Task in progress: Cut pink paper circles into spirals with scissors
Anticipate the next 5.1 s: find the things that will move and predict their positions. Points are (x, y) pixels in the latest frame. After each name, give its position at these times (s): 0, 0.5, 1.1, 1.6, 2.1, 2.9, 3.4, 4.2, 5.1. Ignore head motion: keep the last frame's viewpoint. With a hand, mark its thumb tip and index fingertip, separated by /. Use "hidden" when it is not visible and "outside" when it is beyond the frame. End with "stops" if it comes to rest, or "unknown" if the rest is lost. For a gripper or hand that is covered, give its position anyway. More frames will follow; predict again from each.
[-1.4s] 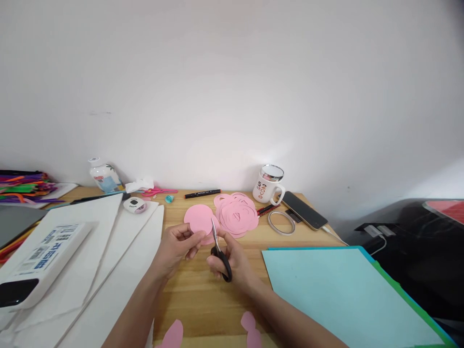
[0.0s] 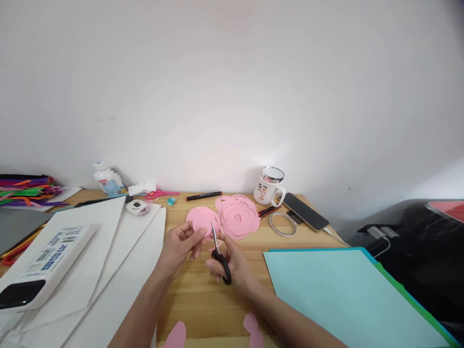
left hand: (206, 229)/(203, 238) (211, 236)/(206, 244) (208, 236)/(198, 243) (208, 235)/(197, 245) (206, 233)/(197, 241) (214, 235)/(207, 255) (212, 238)/(207, 253) (205, 232)/(196, 250) (212, 235)/(205, 256)
right hand: (205, 262)/(210, 239) (203, 267)/(210, 250) (204, 263)/(210, 255) (203, 269)/(211, 248) (205, 263)/(212, 252) (203, 269)/(210, 259) stops

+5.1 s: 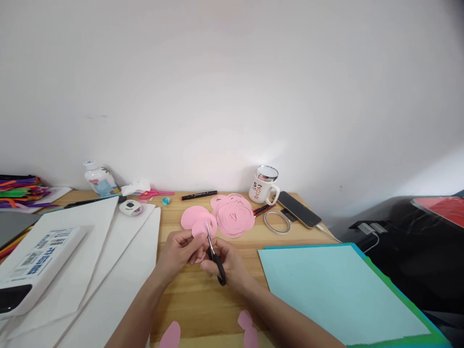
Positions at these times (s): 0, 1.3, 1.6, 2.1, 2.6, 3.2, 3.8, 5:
left hand: (207, 235)/(200, 256) (205, 232)/(195, 251) (204, 232)/(197, 250) (202, 230)/(197, 245) stops
right hand: (199, 269)/(208, 259) (199, 265)/(205, 255) (201, 259)/(207, 253) (198, 265)/(207, 257) (197, 267)/(205, 258) (196, 265)/(207, 257) (198, 268)/(205, 257) (197, 264)/(206, 261)

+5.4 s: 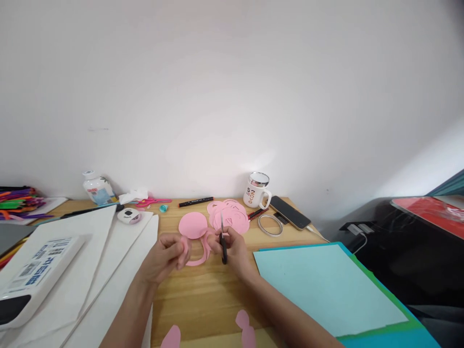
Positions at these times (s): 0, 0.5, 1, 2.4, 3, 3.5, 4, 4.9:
black-handled scissors: (223, 242) (216, 230) (232, 217) (227, 231) (220, 250) (204, 305) (237, 233) (217, 249)
pink paper circle (spiral): (197, 250) (197, 252) (225, 228) (231, 219) stops
pink paper circle: (193, 225) (193, 225) (192, 227) (187, 216) (185, 214) (181, 213) (198, 210) (190, 223)
left hand: (185, 245)/(182, 261) (184, 225)/(183, 234) (195, 238)/(198, 237) (180, 221)/(178, 223) (182, 220)/(177, 223) (179, 221)/(174, 224) (194, 217)/(190, 218) (199, 227)/(197, 250)
right hand: (207, 244)/(216, 240) (216, 230)/(215, 227) (235, 222)/(233, 216) (217, 237)/(223, 225) (211, 257)/(214, 249) outside/(191, 322) (221, 240)/(227, 232) (207, 263)/(208, 248)

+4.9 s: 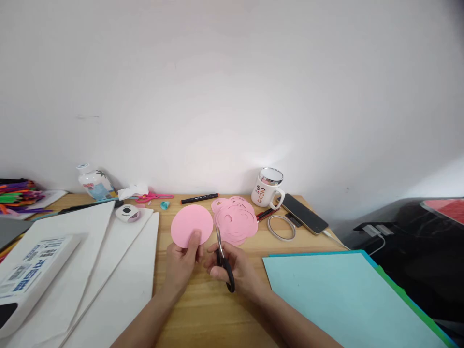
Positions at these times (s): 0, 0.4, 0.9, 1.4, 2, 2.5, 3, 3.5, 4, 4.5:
pink paper circle: (191, 227) (201, 234) (201, 235) (202, 234) stops
left hand: (202, 232)/(200, 258) (210, 241)/(203, 264) (210, 242)/(209, 252) (212, 242)/(205, 266) (215, 246)/(206, 263) (215, 242)/(202, 267) (214, 246)/(204, 264) (213, 244)/(200, 263) (215, 245)/(206, 261) (213, 245)/(203, 263)
right hand: (211, 278)/(211, 256) (214, 275)/(212, 261) (213, 280)/(213, 267) (210, 275)/(215, 269) (210, 275)/(217, 262) (212, 270)/(220, 263) (212, 274)/(220, 260) stops

